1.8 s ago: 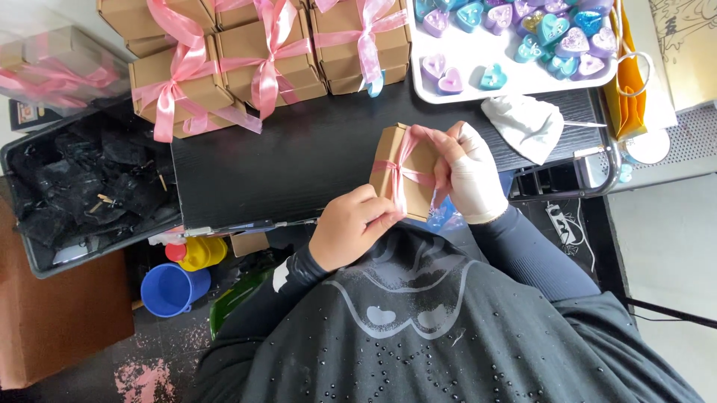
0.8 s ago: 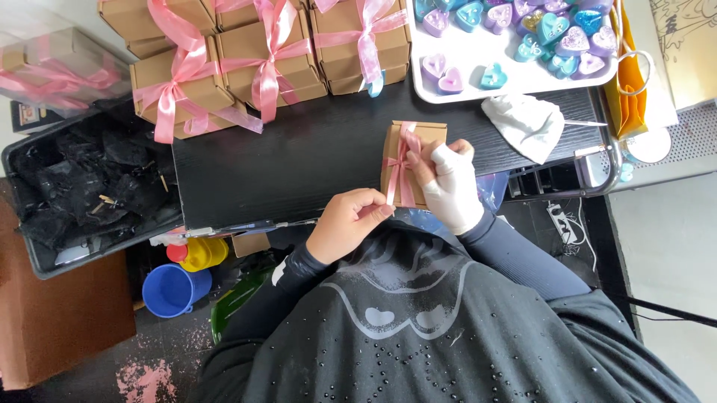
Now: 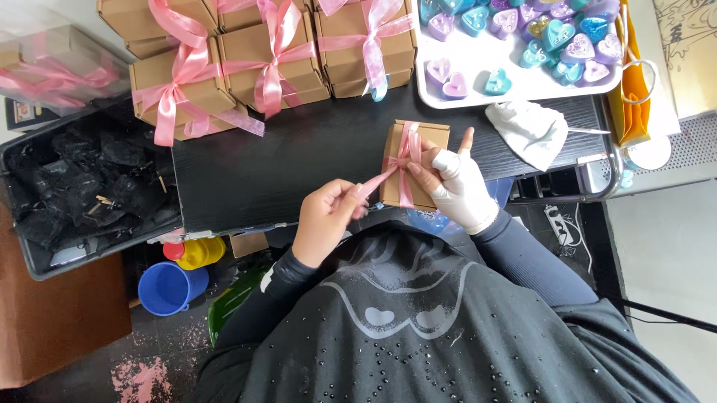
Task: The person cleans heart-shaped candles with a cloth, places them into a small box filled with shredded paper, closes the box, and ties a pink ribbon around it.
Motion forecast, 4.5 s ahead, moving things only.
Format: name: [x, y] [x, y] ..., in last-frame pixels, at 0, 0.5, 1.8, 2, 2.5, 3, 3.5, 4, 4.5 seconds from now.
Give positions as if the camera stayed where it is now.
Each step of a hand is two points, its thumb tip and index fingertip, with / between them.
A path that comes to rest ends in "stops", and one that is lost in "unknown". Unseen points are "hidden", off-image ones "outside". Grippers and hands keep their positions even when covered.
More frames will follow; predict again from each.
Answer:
small closed cardboard gift box: [413, 163] [410, 162] [406, 158] [408, 158] [408, 165] [413, 170] [416, 170] [419, 177] [420, 179]
pink satin ribbon: [400, 163] [395, 161] [392, 152] [397, 145] [395, 153] [401, 155] [400, 166] [406, 174] [406, 180]
left hand: [359, 191]/[362, 196] [355, 197]/[347, 196] [362, 159]/[370, 142] [386, 155]/[389, 137] [391, 164]/[392, 142] [406, 170]/[404, 114] [395, 163]/[399, 161] [404, 176]/[410, 169] [406, 182]/[403, 157]
right hand: [415, 169]/[426, 179] [410, 168]/[400, 166] [410, 161]/[422, 174] [409, 162]/[422, 174] [417, 152]/[408, 155] [399, 141]/[403, 156] [422, 176]/[431, 173] [417, 177]/[445, 174] [417, 182]/[428, 177]

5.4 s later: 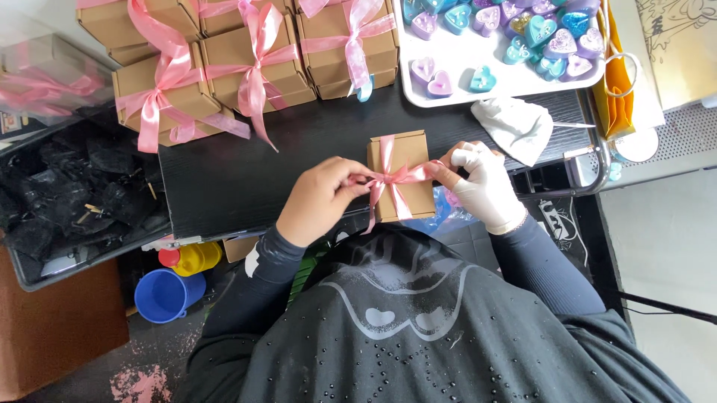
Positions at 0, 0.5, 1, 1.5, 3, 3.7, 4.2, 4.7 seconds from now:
small closed cardboard gift box: [401, 176] [401, 177] [400, 176] [402, 173] [400, 166] [384, 184] [337, 196] outside
pink satin ribbon: [390, 178] [390, 184] [390, 180] [394, 181] [393, 173] [383, 194] [341, 203] outside
left hand: [361, 183]/[361, 176] [368, 196]/[370, 179] [363, 191]/[353, 167] [366, 203]/[368, 184] [364, 187]/[356, 155] [355, 187]/[341, 150] [347, 229]/[311, 163] [299, 209]/[259, 166]
right hand: [429, 171]/[449, 180] [430, 163]/[435, 170] [433, 154]/[434, 167] [432, 153]/[437, 157] [455, 130]/[448, 133] [400, 217]/[409, 141] [364, 222]/[339, 165] [296, 17]/outside

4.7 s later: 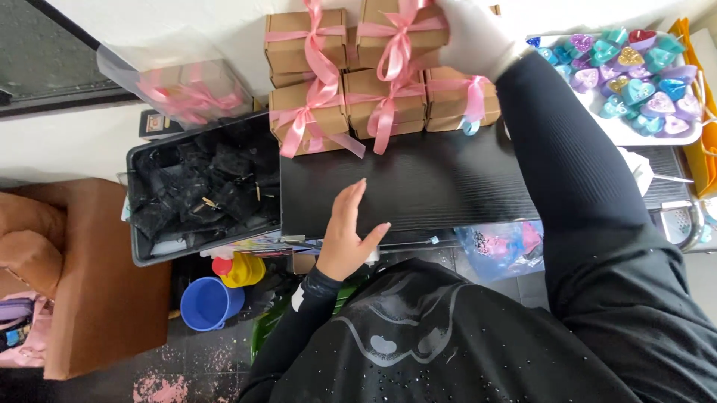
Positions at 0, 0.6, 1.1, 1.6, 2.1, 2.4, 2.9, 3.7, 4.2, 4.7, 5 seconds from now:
open cardboard box with flip lid: hidden hidden hidden hidden [434, 246] [528, 285] [569, 193] [458, 135] stops
blue plastic bag of paper filler: [502, 246] [502, 246] [502, 246] [502, 246] [502, 246] [502, 246] [502, 246] [502, 246] [519, 233] [492, 230] [484, 228]
left hand: [385, 226]/[359, 182] [390, 224]/[377, 184] [402, 227]/[399, 191] [401, 232]/[401, 199] [402, 232]/[405, 204] [405, 222]/[407, 208] [404, 216]/[405, 210] [425, 226]/[430, 217] [449, 228]/[457, 227] [427, 221]/[429, 220] [423, 223]/[425, 227]
right hand: [417, 65]/[423, 1] [438, 99]/[463, 59] [426, 263]/[423, 249] [410, 218]/[411, 203] [441, 258]/[455, 261] [544, 298]/[557, 308] [548, 252]/[592, 252] [477, 251]/[491, 242] [443, 252]/[433, 230] [460, 228]/[459, 224] [488, 217]/[496, 209]

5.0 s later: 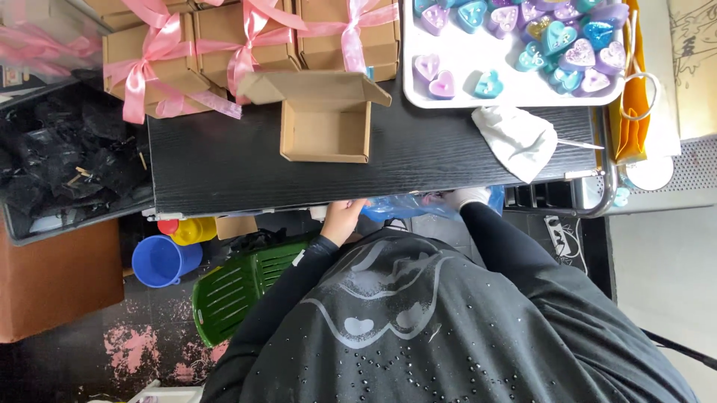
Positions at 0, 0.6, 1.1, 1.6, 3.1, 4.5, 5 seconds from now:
bunch of black and white shredded paper: hidden hidden hidden [436, 198] [414, 204] [430, 228] [452, 239]
blue plastic bag of paper filler: [426, 205] [426, 207] [429, 214] [448, 219] [458, 209] [433, 203] [432, 210]
left hand: [364, 199]/[367, 203] [371, 203]/[374, 200] [381, 208]/[372, 198] [424, 207]/[421, 207] [404, 190]/[414, 188] [398, 195]/[401, 191] [404, 196]/[410, 189]
right hand: [439, 185]/[449, 175] [427, 178]/[430, 176] [447, 181]/[445, 176] [452, 185]/[449, 175] [414, 217]/[425, 204] [438, 230]/[433, 226] [460, 219]/[454, 217]

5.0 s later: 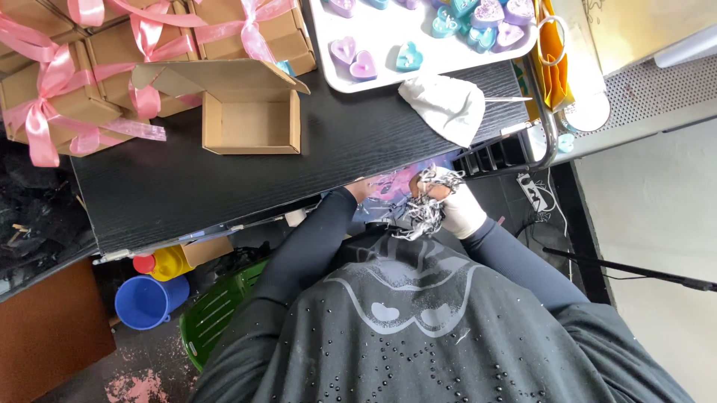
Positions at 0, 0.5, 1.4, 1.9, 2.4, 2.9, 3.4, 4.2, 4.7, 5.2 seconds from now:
bunch of black and white shredded paper: [421, 208] [417, 213] [325, 193] [356, 156] [335, 181] [335, 176] [356, 174] [326, 163] [324, 167] [319, 150]
blue plastic bag of paper filler: [401, 187] [366, 197] stops
left hand: [380, 185]/[385, 177] [402, 214]/[413, 191] [312, 184]/[327, 163] [320, 151]/[356, 144] [284, 140]/[330, 111] [304, 166]/[336, 140] [288, 152]/[313, 135] [297, 139]/[313, 121] [280, 150]/[324, 123] [302, 146]/[343, 122]
right hand: [424, 187]/[419, 187] [407, 208]/[406, 185] [385, 204]/[403, 180] [320, 220]/[280, 197] [323, 244]/[293, 235] [347, 193]/[321, 177] [359, 183]/[367, 147] [335, 210]/[327, 201] [333, 148]/[312, 114] [311, 193]/[281, 169]

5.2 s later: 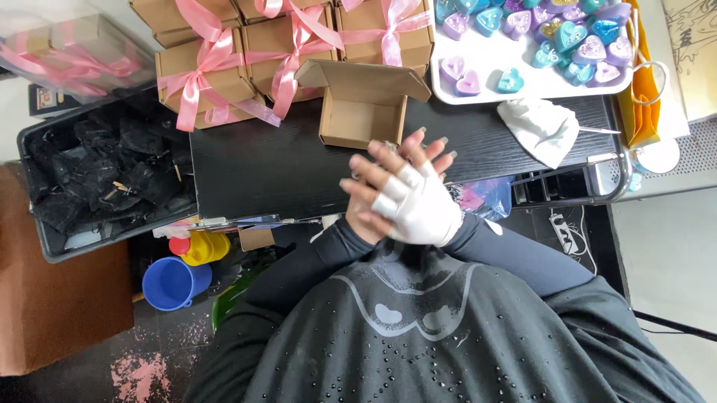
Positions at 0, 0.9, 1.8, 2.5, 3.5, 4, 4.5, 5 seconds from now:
open cardboard box with flip lid: [363, 110] [366, 114] [393, 139] [394, 158] [398, 151] [398, 154] [400, 148] [404, 150]
bunch of black and white shredded paper: [390, 157] [358, 168] [409, 174] [390, 162] [400, 157] [396, 155] [399, 155] [406, 159]
left hand: [373, 150]/[416, 135] [359, 179]/[353, 140] [397, 185]/[419, 156] [398, 226]/[390, 183] [402, 203]/[385, 172] [399, 195]/[380, 183] [396, 187]/[384, 167] [404, 184]/[394, 159]
right hand: [374, 197]/[354, 170] [394, 203]/[396, 127] [420, 205]/[432, 188] [403, 207]/[402, 175] [407, 198]/[421, 170] [397, 202]/[403, 174] [421, 191]/[432, 166] [411, 193]/[424, 158]

